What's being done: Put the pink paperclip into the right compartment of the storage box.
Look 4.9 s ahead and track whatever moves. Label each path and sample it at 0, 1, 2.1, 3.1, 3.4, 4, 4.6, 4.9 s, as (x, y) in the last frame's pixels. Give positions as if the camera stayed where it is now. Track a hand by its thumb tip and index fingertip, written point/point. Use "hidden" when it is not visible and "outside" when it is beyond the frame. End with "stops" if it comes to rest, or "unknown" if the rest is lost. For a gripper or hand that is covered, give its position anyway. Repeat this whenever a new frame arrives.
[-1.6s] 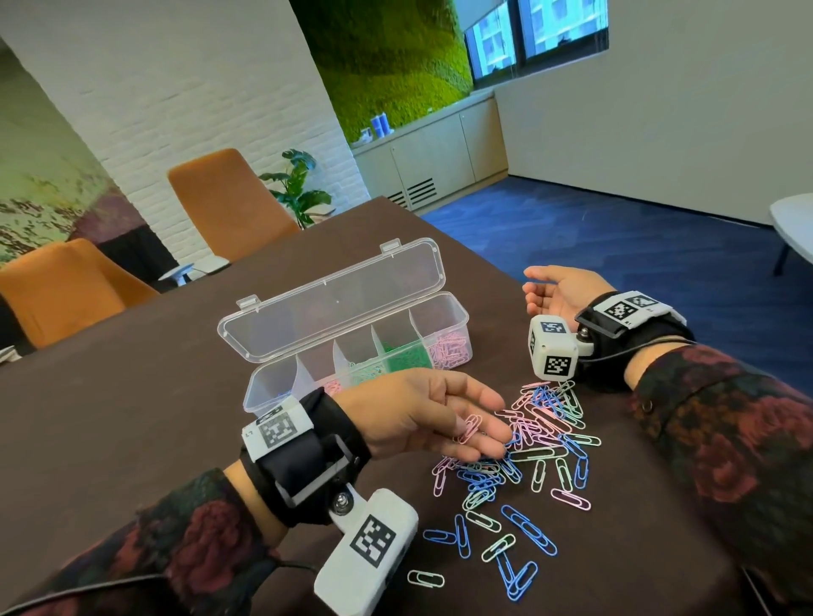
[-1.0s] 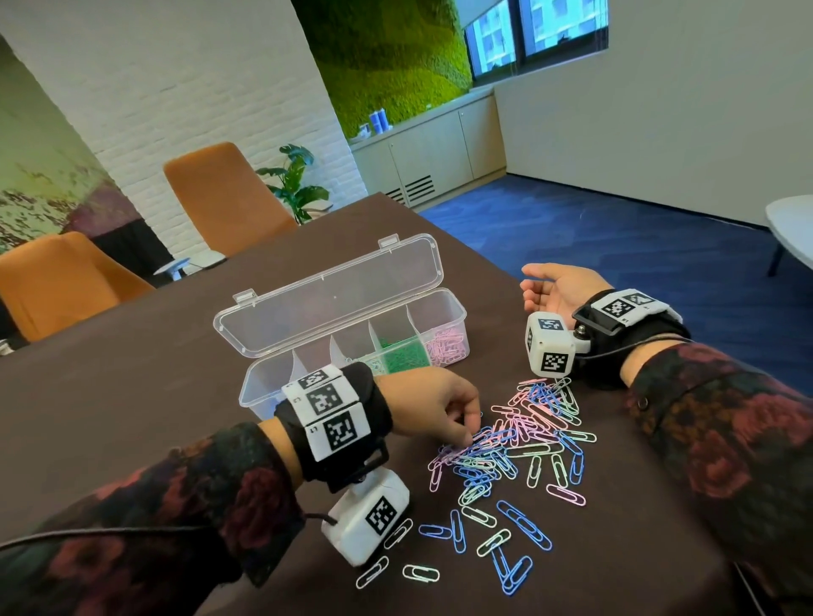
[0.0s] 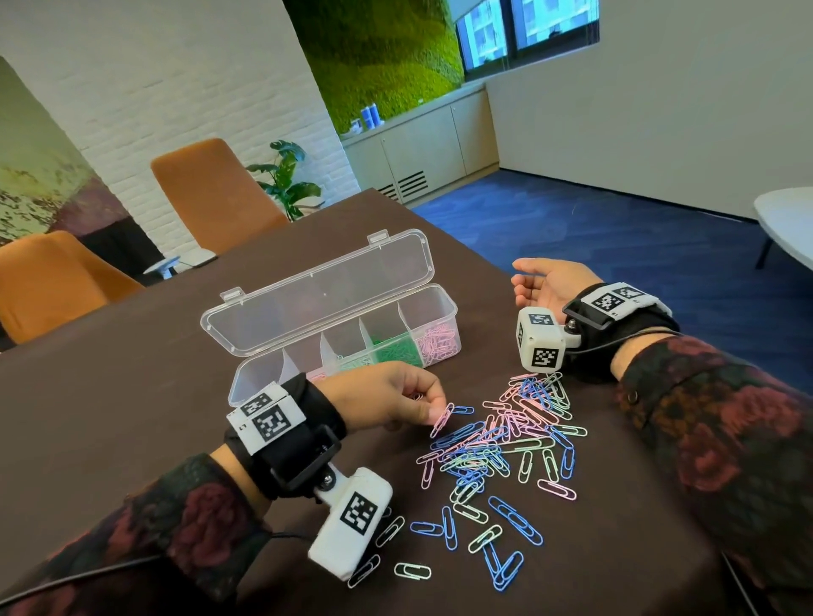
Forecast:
bunch of pink paperclips: (442, 419) hidden hidden (452, 397) hidden hidden hidden hidden
left hand: (445, 418)/(440, 421) (476, 438)/(471, 433) (481, 433)/(473, 424) (464, 385)/(483, 383) (479, 397)/(478, 397) (481, 429)/(480, 429) (489, 423)/(484, 416) (494, 427)/(489, 417)

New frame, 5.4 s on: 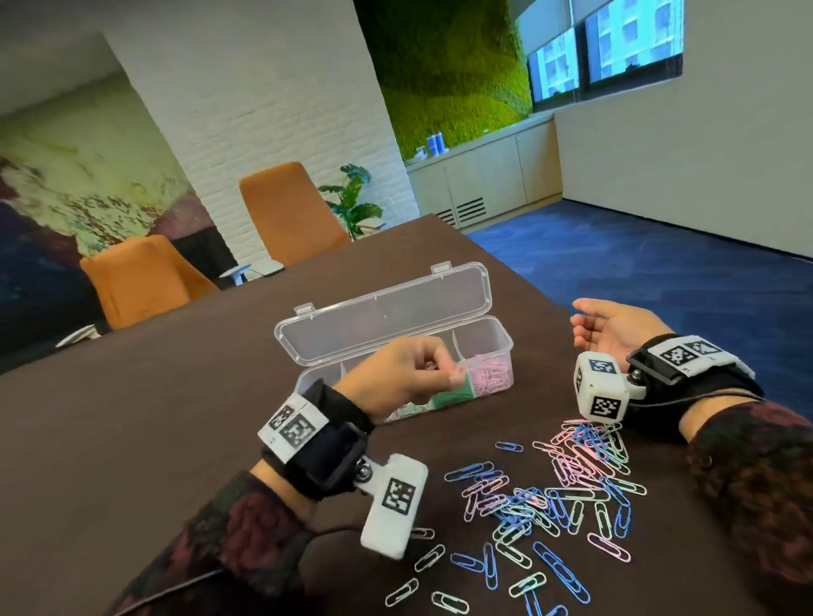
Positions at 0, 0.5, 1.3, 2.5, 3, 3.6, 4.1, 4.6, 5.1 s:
left hand: (455, 380)/(439, 373) (304, 319)/(306, 343) (337, 336)/(342, 315) (269, 390)/(274, 388) (280, 389)/(287, 388) (284, 388)/(288, 387) stops
right hand: (571, 305)/(573, 312) (577, 303)/(576, 313) (555, 303)/(568, 305) (496, 474)/(483, 469) (515, 475)/(506, 482) (507, 413)/(495, 397) (565, 437)/(559, 430) (536, 400)/(529, 399) (553, 421)/(542, 416)

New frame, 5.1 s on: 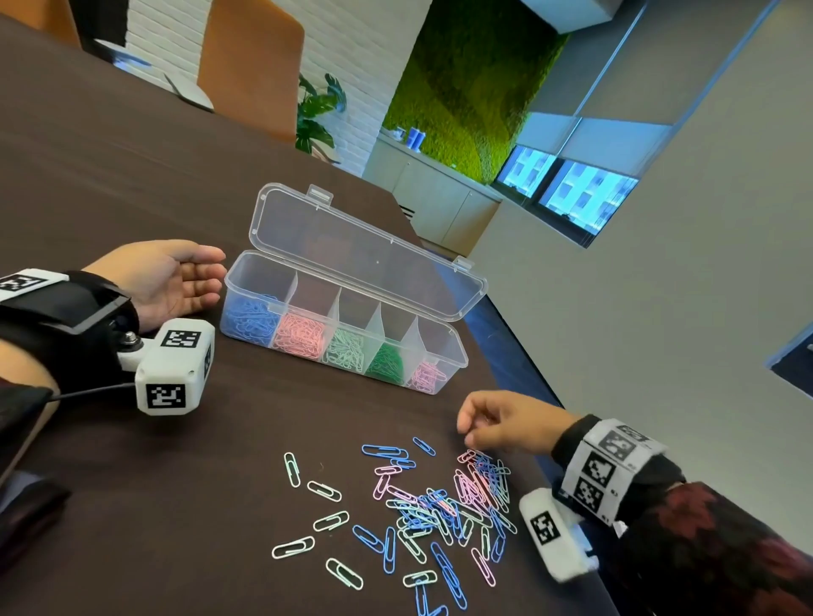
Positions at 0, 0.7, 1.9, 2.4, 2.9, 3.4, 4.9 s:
bunch of pink paperclips: hidden (507, 439) (480, 446) (481, 450) (482, 455) (479, 446) (457, 447)
right hand: (463, 443)/(462, 435) (493, 460)/(486, 447) (478, 449)/(488, 444) (472, 474)/(475, 473) (455, 482)/(465, 483) (463, 466)/(474, 466) (448, 444)/(460, 441)

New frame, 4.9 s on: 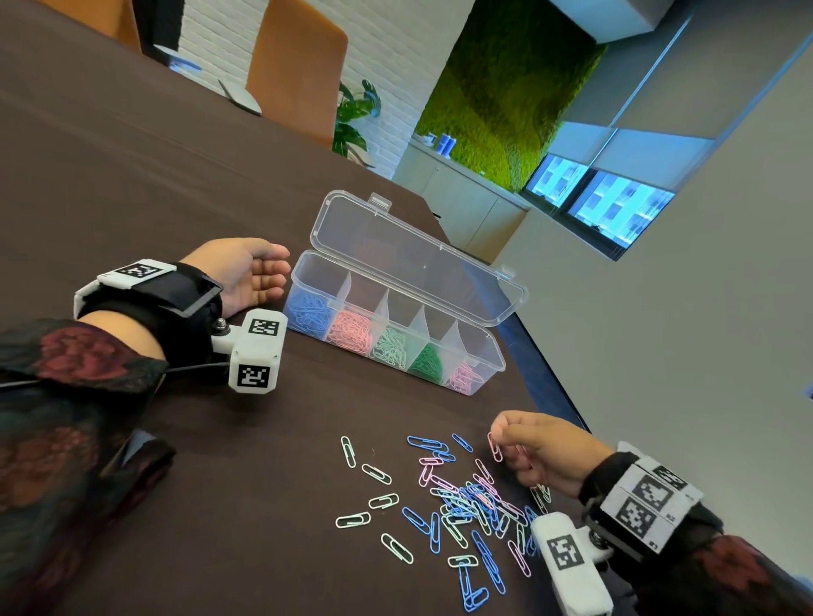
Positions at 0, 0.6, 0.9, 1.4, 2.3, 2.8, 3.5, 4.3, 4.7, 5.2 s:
bunch of pink paperclips: (497, 446) (458, 348) (405, 276) hidden hidden hidden hidden hidden hidden hidden
bunch of pink paperclips: hidden hidden hidden hidden (502, 455) (509, 439) (517, 437) (527, 433) stops
right hand: (487, 443)/(500, 440) (454, 314)/(450, 318) (423, 243)/(421, 259) (467, 266)/(461, 283) (515, 444)/(518, 436) (499, 424)/(504, 426) (509, 434)/(511, 432) (513, 420)/(504, 410) (488, 460)/(500, 457) (521, 431)/(511, 419)

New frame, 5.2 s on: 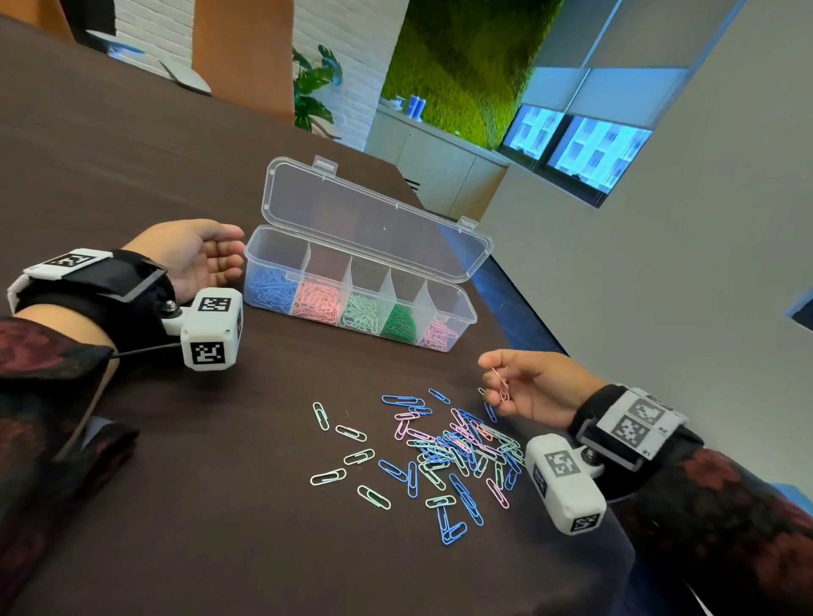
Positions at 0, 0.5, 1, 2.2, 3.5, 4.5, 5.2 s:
bunch of pink paperclips: (500, 384) hidden hidden hidden (398, 339) hidden hidden
right hand: (495, 378)/(484, 368) (488, 439)/(501, 432) (493, 420)/(502, 410) (481, 432)/(490, 431) (430, 280)/(380, 299) (388, 262)/(391, 219) (401, 433)/(419, 425)

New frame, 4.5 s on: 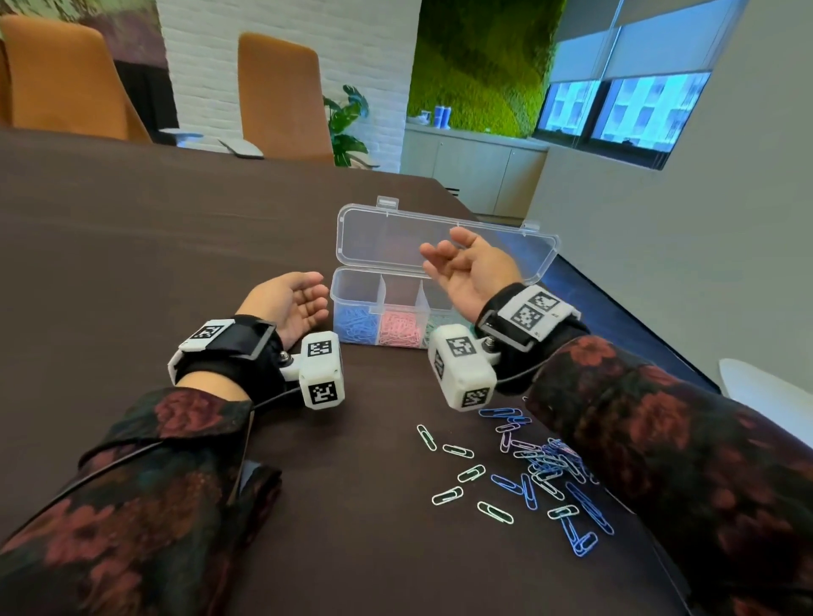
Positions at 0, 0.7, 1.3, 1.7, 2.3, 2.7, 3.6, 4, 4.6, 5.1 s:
pink paperclip: (508, 428) (508, 428) (508, 428) (508, 428) (509, 432) (535, 287) hidden hidden hidden hidden
pink paperclip: hidden hidden hidden hidden hidden hidden (558, 428) (558, 428) (568, 445) hidden
right hand: (459, 279)/(455, 239) (504, 446)/(522, 436) (503, 448)/(493, 431) (502, 414)/(512, 406) (503, 427)/(509, 424) (531, 289)/(539, 286) (569, 387)/(559, 382) (546, 425)/(562, 419) (569, 444)/(576, 442) (552, 280)/(561, 280)

